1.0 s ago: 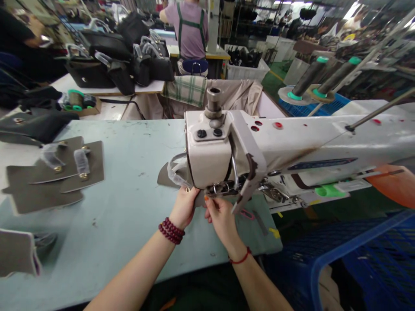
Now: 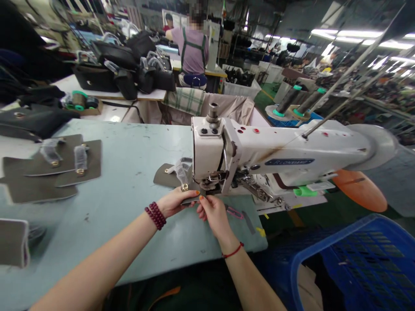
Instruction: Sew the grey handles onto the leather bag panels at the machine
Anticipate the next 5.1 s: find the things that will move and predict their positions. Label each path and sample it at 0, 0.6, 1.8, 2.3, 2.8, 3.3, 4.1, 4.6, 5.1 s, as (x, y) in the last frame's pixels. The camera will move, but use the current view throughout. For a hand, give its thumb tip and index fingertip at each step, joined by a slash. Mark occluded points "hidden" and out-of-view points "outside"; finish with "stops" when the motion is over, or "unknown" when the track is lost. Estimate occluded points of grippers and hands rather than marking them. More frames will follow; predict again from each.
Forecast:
olive leather panel with grey handle: (191, 192) (190, 191) (181, 174) (174, 190) (174, 201) (174, 201) (174, 201) (174, 197) (162, 210)
pink thread snips: (234, 212) (234, 212) (234, 212) (234, 212) (229, 211) (236, 217) (231, 222) (234, 211) (234, 211)
left hand: (199, 193)/(198, 196) (200, 192)/(198, 196) (197, 187)/(196, 190) (201, 192)/(204, 204) (204, 219)/(205, 225) unknown
right hand: (201, 196)/(198, 206) (201, 194)/(196, 203) (202, 200)/(196, 208) (210, 202)/(204, 209) (231, 214)/(230, 207) (236, 218)/(233, 215) (232, 221)/(228, 225) (212, 207)/(207, 202) (205, 203)/(199, 214)

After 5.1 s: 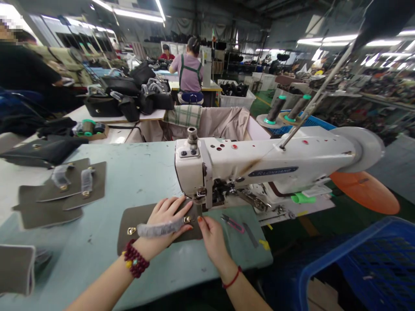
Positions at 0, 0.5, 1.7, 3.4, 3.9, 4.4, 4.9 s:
olive leather panel with grey handle: (159, 227) (159, 223) (161, 222) (164, 207) (167, 215) (167, 213) (165, 211)
left hand: (189, 226)/(191, 204) (191, 216)/(190, 204) (190, 214)/(187, 206) (183, 210)/(181, 208) (192, 206)/(197, 216) (192, 208)/(191, 221) (193, 205)/(191, 218)
right hand: (200, 217)/(196, 229) (200, 211)/(196, 223) (200, 220)/(194, 220) (198, 202)/(194, 216) stops

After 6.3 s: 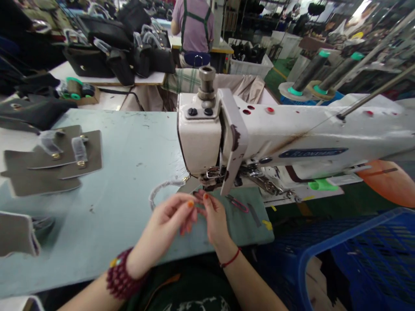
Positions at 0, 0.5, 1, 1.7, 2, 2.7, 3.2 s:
olive leather panel with grey handle: (182, 190) (163, 206) (168, 219) (198, 227) (198, 234) (200, 237) (200, 220)
right hand: (206, 194)/(199, 192) (192, 186)/(187, 192) (193, 189)/(192, 202) (203, 198)/(203, 211) (206, 213)/(200, 220) (208, 214)/(206, 226) (206, 197)/(203, 208)

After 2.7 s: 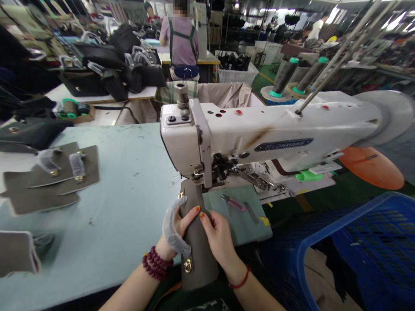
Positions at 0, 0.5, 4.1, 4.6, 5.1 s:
olive leather panel with grey handle: (196, 236) (196, 220) hidden (175, 189) (183, 196)
sewing machine handwheel: (391, 118) (391, 118) (391, 118) (384, 117) (378, 115)
left hand: (198, 207)/(196, 199) (196, 191)/(195, 184) unknown
right hand: (203, 213)/(203, 226) (200, 197)/(199, 209) (224, 186)/(219, 187) unknown

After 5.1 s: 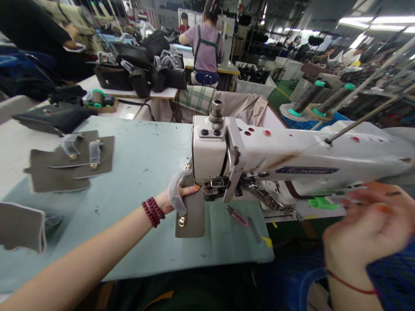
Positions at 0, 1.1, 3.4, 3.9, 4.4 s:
right hand: (387, 209)/(371, 187) (204, 195)/(202, 205) (215, 194)/(219, 206) unknown

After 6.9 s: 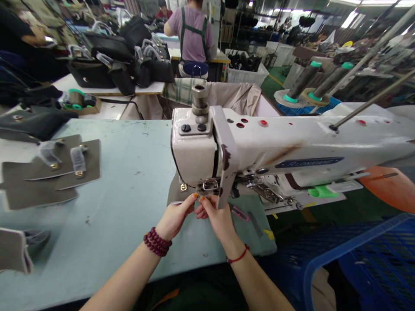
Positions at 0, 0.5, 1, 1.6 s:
olive leather panel with grey handle: (184, 186) (178, 185) (173, 194) (161, 202)

